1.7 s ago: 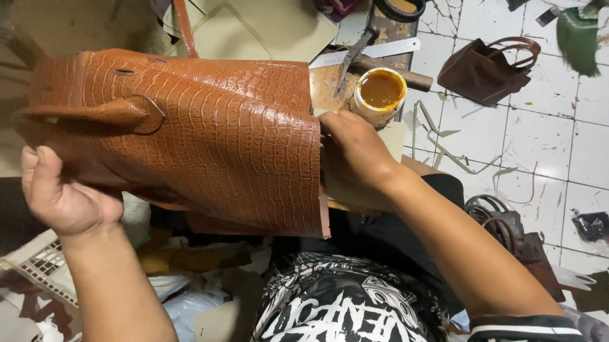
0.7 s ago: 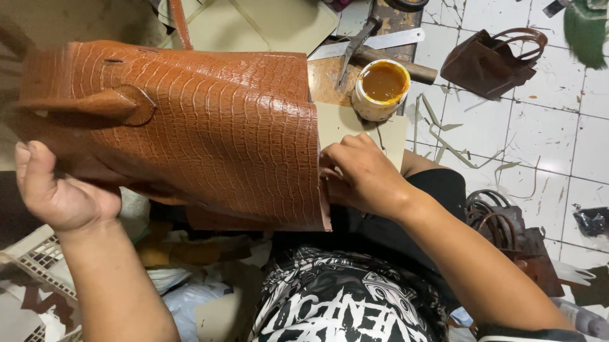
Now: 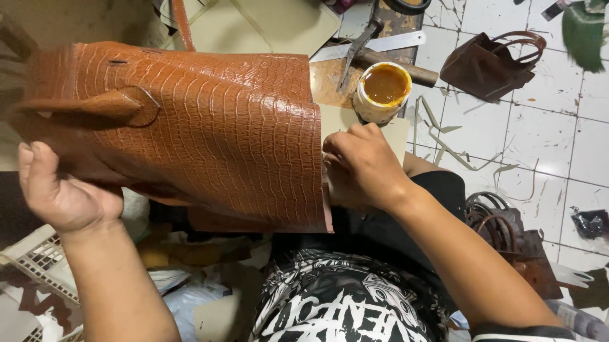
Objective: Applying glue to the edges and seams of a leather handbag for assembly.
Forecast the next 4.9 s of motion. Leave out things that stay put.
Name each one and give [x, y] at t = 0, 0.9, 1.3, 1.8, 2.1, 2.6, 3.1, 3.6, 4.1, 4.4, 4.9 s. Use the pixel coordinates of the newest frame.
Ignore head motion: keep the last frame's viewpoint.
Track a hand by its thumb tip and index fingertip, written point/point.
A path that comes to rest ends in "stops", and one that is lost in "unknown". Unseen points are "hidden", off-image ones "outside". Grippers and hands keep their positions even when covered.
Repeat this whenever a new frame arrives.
tan crocodile-embossed leather handbag: [188, 136] [183, 141] [184, 140] [184, 139] [182, 136] [184, 136] [184, 135] [184, 136] [181, 130] [177, 125] [175, 127]
small yellow-tipped glue applicator: hidden [352, 103] [382, 86] [394, 95] [395, 104] [327, 184] [323, 184] [323, 185] [321, 181] [322, 173] [318, 170]
left hand: [45, 147]/[43, 132] [41, 149]/[37, 131] [41, 148]/[37, 129] [40, 147]/[34, 129] [37, 146]/[34, 131] [37, 148]/[38, 126] [42, 150]/[37, 118] [42, 149]/[37, 112] [44, 149]/[35, 112] [44, 149]/[41, 111] [41, 159]/[45, 123]
right hand: [332, 171]/[329, 154] [362, 96]/[361, 93] [391, 81]/[393, 79] [406, 96]/[411, 87] [402, 108]/[401, 102] [336, 194]/[333, 181] [326, 191]/[325, 183] [328, 193]/[325, 183] [327, 189]/[326, 182] [330, 177]/[333, 169] [327, 170]/[328, 165]

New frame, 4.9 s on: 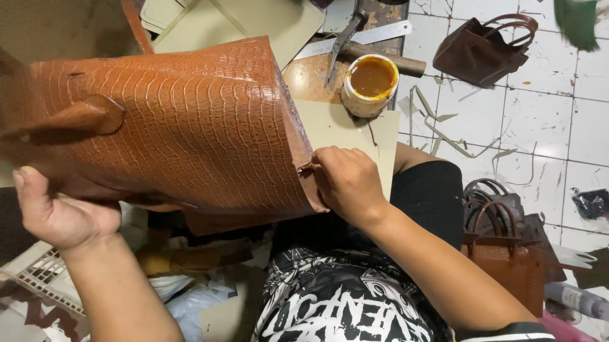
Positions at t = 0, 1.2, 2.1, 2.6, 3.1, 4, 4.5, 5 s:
tan crocodile-embossed leather handbag: [164, 131] [165, 134] [165, 146] [154, 164] [131, 98] [202, 121] [100, 152] [95, 100]
small yellow-tipped glue applicator: [308, 167] [304, 166] [289, 82] outside [247, 1] [252, 6] outside [209, 28]
left hand: [29, 171]/[32, 135] [27, 174]/[25, 138] [21, 196]/[18, 145] outside outside [110, 185]/[76, 163] outside outside
right hand: [318, 166]/[318, 161] [321, 178]/[318, 173] [307, 81]/[311, 62] outside outside [267, 5]/outside outside outside

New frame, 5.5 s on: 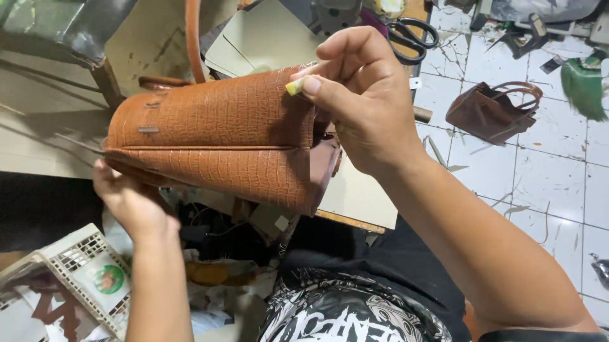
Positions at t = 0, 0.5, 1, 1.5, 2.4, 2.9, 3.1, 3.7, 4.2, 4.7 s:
tan crocodile-embossed leather handbag: [224, 141] [203, 145] [210, 139] [196, 140] [224, 140] [228, 145] [226, 146] [216, 148] stops
small yellow-tipped glue applicator: [296, 86] [302, 80] [317, 90] [324, 143] [326, 70] [323, 101] [345, 105] [388, 116] [400, 124] [404, 135]
left hand: [113, 169]/[103, 157] [119, 175]/[55, 147] [117, 164]/[63, 118] [95, 153]/[53, 135] [121, 177]/[92, 140] [127, 154]/[96, 136] [126, 154]/[97, 136] [124, 152]/[89, 134] stops
right hand: [311, 88]/[326, 55] [322, 80]/[334, 52] [333, 90]/[345, 68] [338, 139]/[340, 122] [340, 61]/[341, 17] [333, 97]/[336, 82] [354, 101]/[357, 87] [393, 119]/[392, 108] [411, 124]/[411, 117] [416, 135]/[416, 127]

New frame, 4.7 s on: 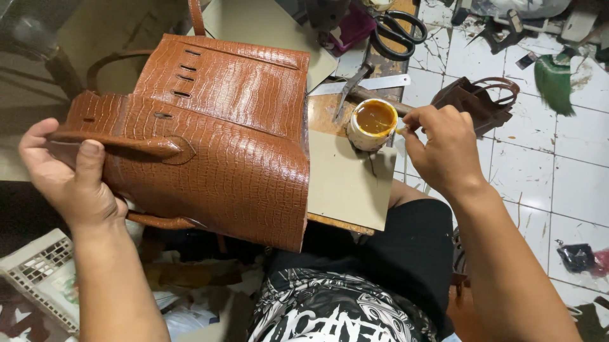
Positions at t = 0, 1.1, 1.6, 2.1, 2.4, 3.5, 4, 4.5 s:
small yellow-tipped glue applicator: [398, 131] hidden hidden hidden hidden hidden [313, 152] [316, 152]
left hand: [93, 147]/[50, 128] [98, 150]/[60, 129] [92, 148]/[54, 129] [88, 148]/[48, 130] [80, 153]/[39, 137] [72, 159]/[35, 142] [75, 157]/[37, 138] [79, 154]/[42, 138]
right hand: [409, 131]/[410, 123] [319, 162]/[316, 156] [320, 168]/[317, 167] [321, 168]/[318, 163] [308, 205]/[316, 198] [314, 183]/[314, 174] [316, 151]/[319, 149] [317, 153]/[320, 147]

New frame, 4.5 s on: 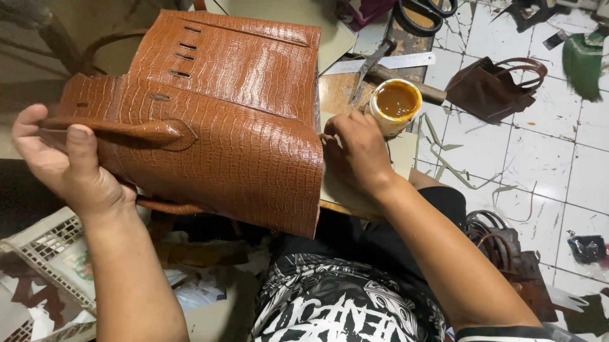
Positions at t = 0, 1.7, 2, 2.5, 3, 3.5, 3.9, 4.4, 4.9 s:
tan crocodile-embossed leather handbag: [205, 123] [177, 107] [156, 100] [233, 139] [222, 157] [234, 150] [239, 147] [239, 152] [232, 151]
small yellow-tipped glue applicator: [325, 137] outside [303, 19] [297, 75] [294, 76] [290, 80] [378, 90] [400, 97] [406, 103]
left hand: [81, 133]/[41, 114] [71, 141]/[59, 135] [47, 168]/[65, 173] [98, 177]/[36, 166] [246, 224]/[264, 209] [255, 216]/[270, 197] [256, 217]/[276, 207] [266, 225]/[280, 215] [274, 232]/[283, 232]
right hand: [326, 138]/[330, 131] outside unknown

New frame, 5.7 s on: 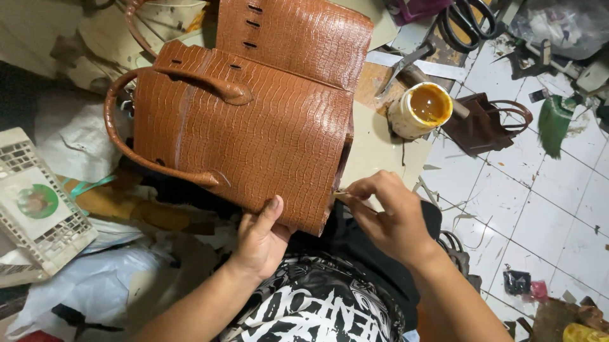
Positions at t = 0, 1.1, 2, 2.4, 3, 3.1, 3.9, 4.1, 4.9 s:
small yellow-tipped glue applicator: [341, 195] [332, 215] [339, 191] [341, 187] [353, 149] [354, 149] [332, 217] [339, 208] [332, 213]
right hand: [350, 197]/[353, 195] [333, 218]/[339, 211] [341, 193]/[346, 193] [342, 185]/[346, 192] [359, 146]/[364, 164] [358, 147]/[362, 165] [336, 223]/[342, 234] [343, 214]/[347, 227] [335, 214]/[345, 216]

